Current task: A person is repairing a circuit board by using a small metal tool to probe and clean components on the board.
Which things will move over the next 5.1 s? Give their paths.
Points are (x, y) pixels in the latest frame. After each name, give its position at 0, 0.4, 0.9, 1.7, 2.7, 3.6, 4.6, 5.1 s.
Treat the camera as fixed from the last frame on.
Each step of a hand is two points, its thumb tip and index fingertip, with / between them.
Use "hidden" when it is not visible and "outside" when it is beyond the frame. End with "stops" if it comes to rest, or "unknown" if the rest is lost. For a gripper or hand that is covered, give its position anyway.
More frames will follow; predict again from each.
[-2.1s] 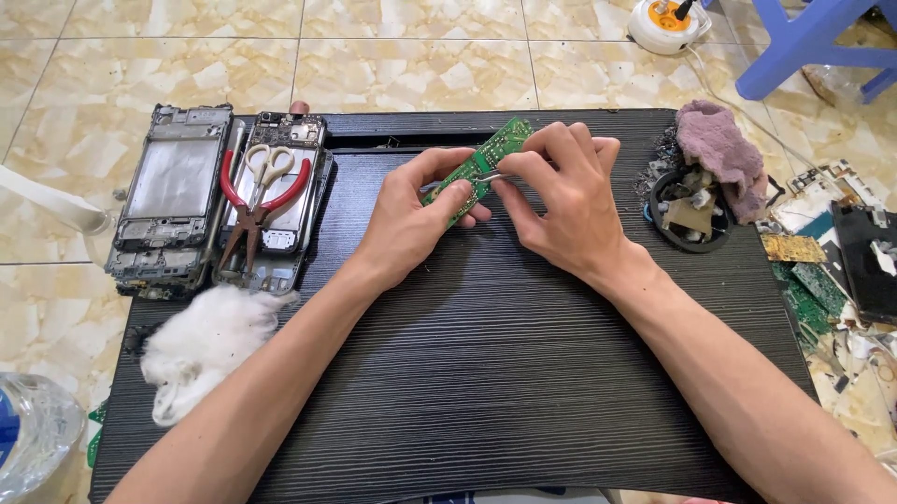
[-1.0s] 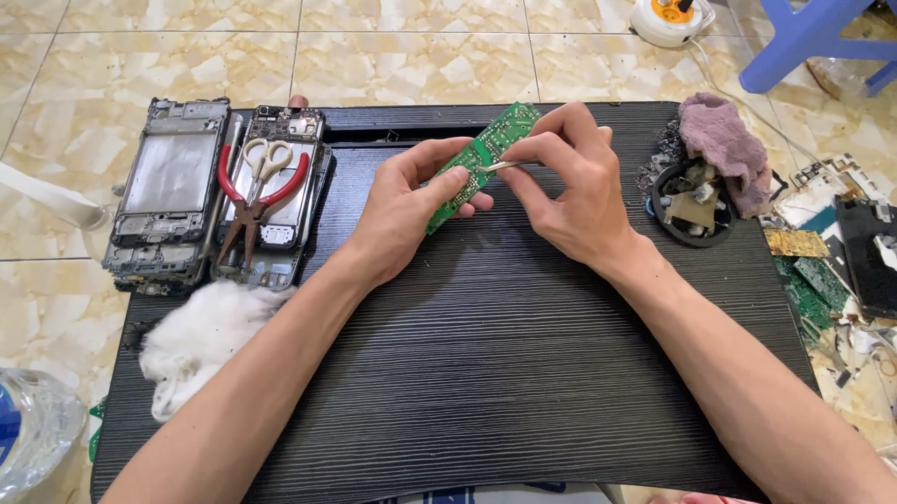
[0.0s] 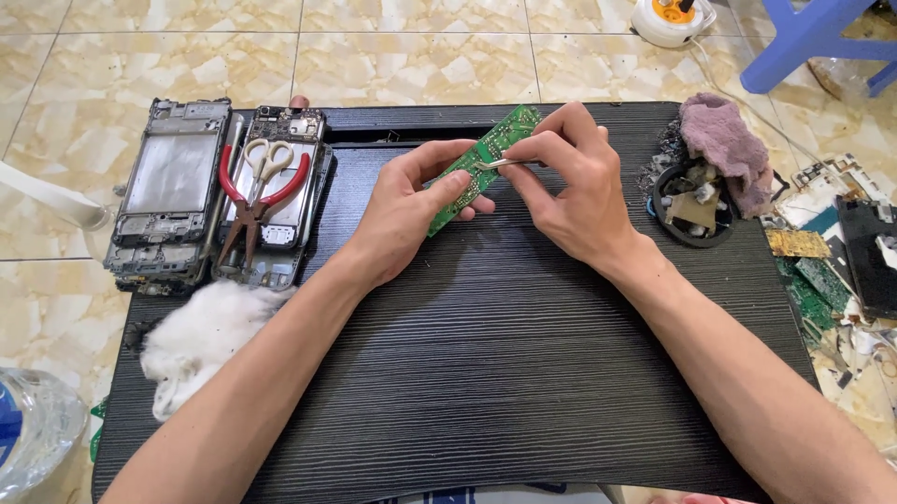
left hand: (465, 174)/(477, 142) (465, 171)/(476, 142) (465, 168)/(479, 142) (463, 168)/(480, 141) (451, 143)/(469, 124) (449, 151)/(472, 129) (445, 174)/(471, 127) (455, 197)/(477, 143)

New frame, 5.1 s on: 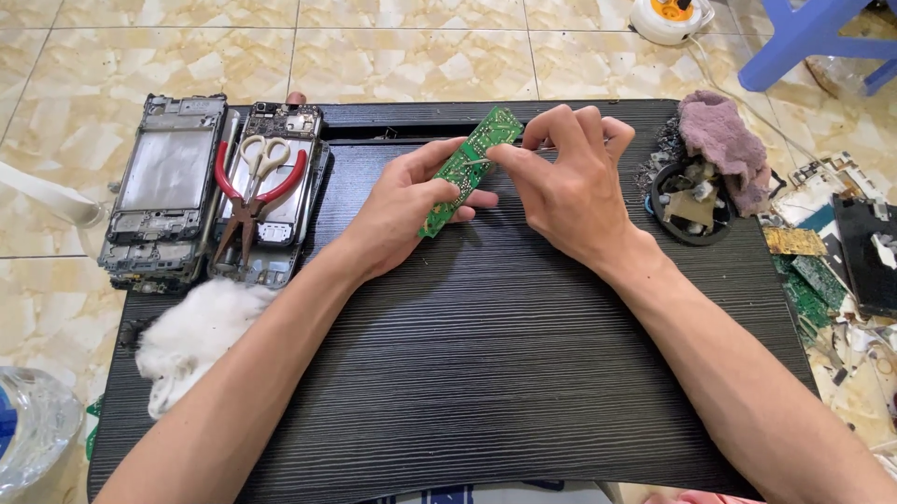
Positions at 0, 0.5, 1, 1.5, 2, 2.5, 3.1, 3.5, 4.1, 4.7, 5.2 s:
left hand: (454, 194)/(476, 139) (452, 194)/(473, 140) (453, 201)/(483, 154) (453, 199)/(480, 146) (453, 195)/(479, 143) (456, 196)/(482, 143) (454, 189)/(477, 134) (456, 193)/(482, 141) (460, 187)/(475, 131) (461, 182)/(475, 134) (463, 178)/(469, 127)

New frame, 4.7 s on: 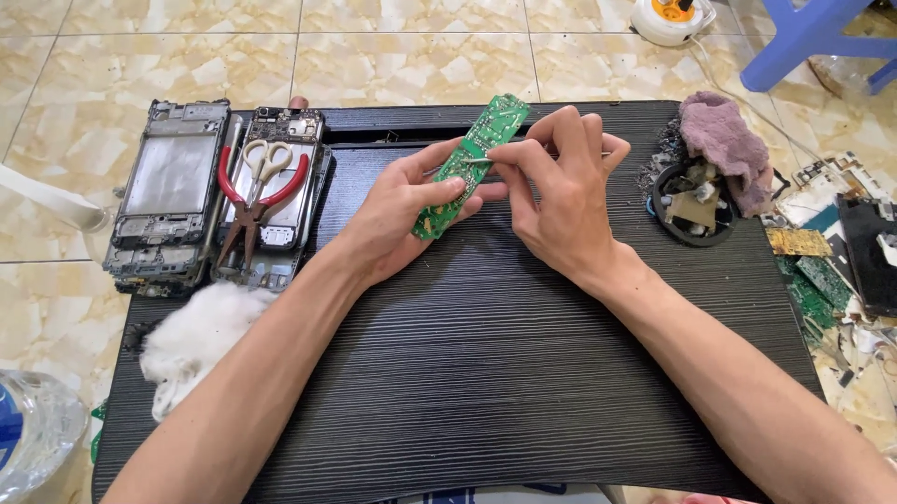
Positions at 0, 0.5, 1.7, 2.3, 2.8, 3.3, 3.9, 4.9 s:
long green and tan circuit board: (468, 165) (468, 158) (465, 135) (465, 152) (465, 152) (464, 139) (466, 140) (470, 146)
left hand: (460, 183)/(474, 136) (462, 180)/(468, 129) (462, 168)/(462, 107) (456, 167)/(460, 129) (459, 164)/(461, 127) (460, 160)/(458, 116) (464, 164)/(461, 118) (465, 166)/(472, 131)
right hand: (496, 149)/(492, 154) (490, 147)/(489, 152) (480, 169)/(485, 176) (478, 170)/(485, 179) (480, 166)/(493, 173) (486, 161)/(489, 159) (487, 165)/(491, 169) (496, 169)/(500, 177)

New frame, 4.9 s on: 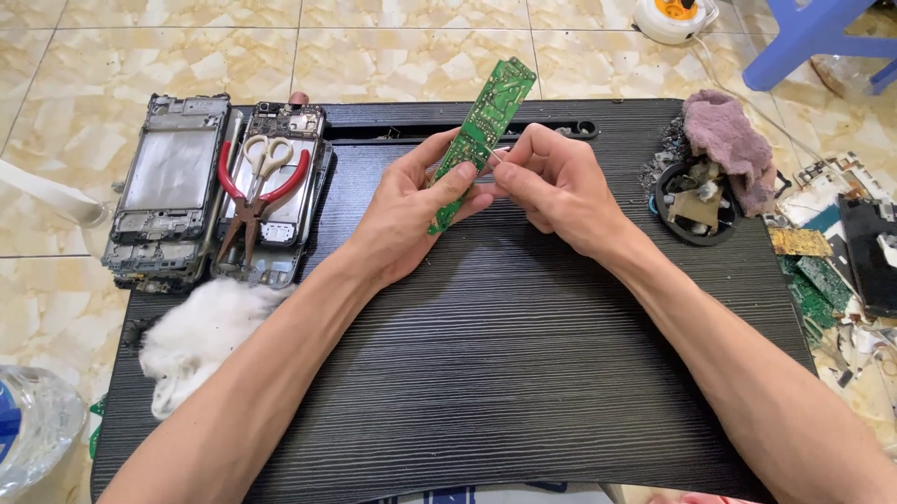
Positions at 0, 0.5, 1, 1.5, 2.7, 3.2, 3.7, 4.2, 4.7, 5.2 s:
long green and tan circuit board: (475, 143) (471, 141) (465, 143) (462, 126) (468, 128) (456, 126) (467, 123) (465, 127) (460, 123) (469, 130)
metal tweezers: (499, 160) (512, 137) (507, 136) (499, 149) (500, 155) (501, 150) (489, 148) stops
left hand: (470, 164)/(477, 128) (469, 153)/(478, 122) (476, 165)/(452, 108) (466, 155)/(451, 113) (461, 155)/(454, 118) (455, 145)/(454, 115) (464, 148)/(465, 121) (448, 137)/(466, 126) (453, 140)/(461, 119) (459, 140)/(471, 129)
right hand: (501, 166)/(505, 174) (514, 149)/(515, 160) (511, 148)/(510, 150) (502, 165)/(505, 162) (507, 163)/(506, 172) (499, 156)/(503, 143) (499, 147)/(496, 150) (499, 152)/(501, 162) (502, 148)/(504, 150) (498, 150)/(496, 157)

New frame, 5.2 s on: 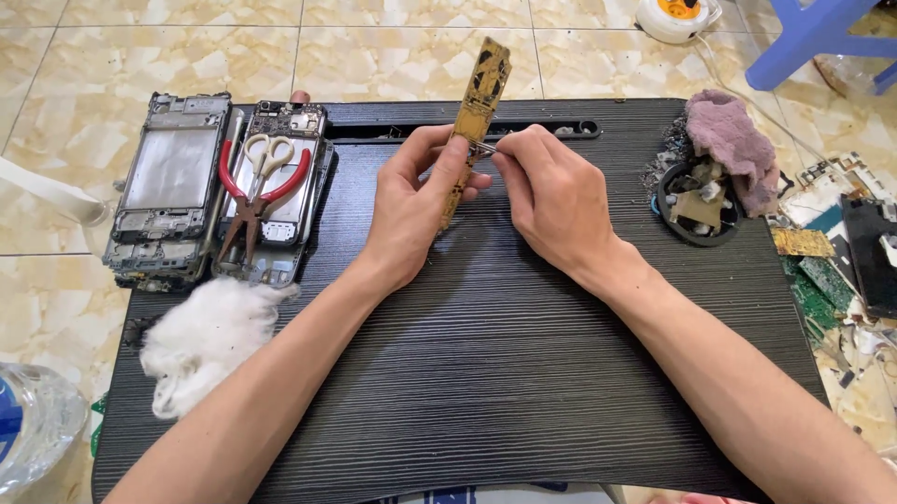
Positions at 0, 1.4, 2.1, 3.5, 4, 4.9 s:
long green and tan circuit board: (469, 130) (473, 140) (458, 147) (471, 144) (471, 149) (473, 155)
left hand: (459, 140)/(472, 130) (485, 179)/(496, 156) (468, 166)/(469, 125) (470, 163)/(480, 140) (470, 153)/(484, 155) (447, 143)/(477, 130)
right hand: (499, 150)/(497, 157) (498, 145)/(492, 144) (489, 153)/(492, 148) (489, 154)/(493, 168) (488, 159)/(494, 173) (488, 160)/(497, 179)

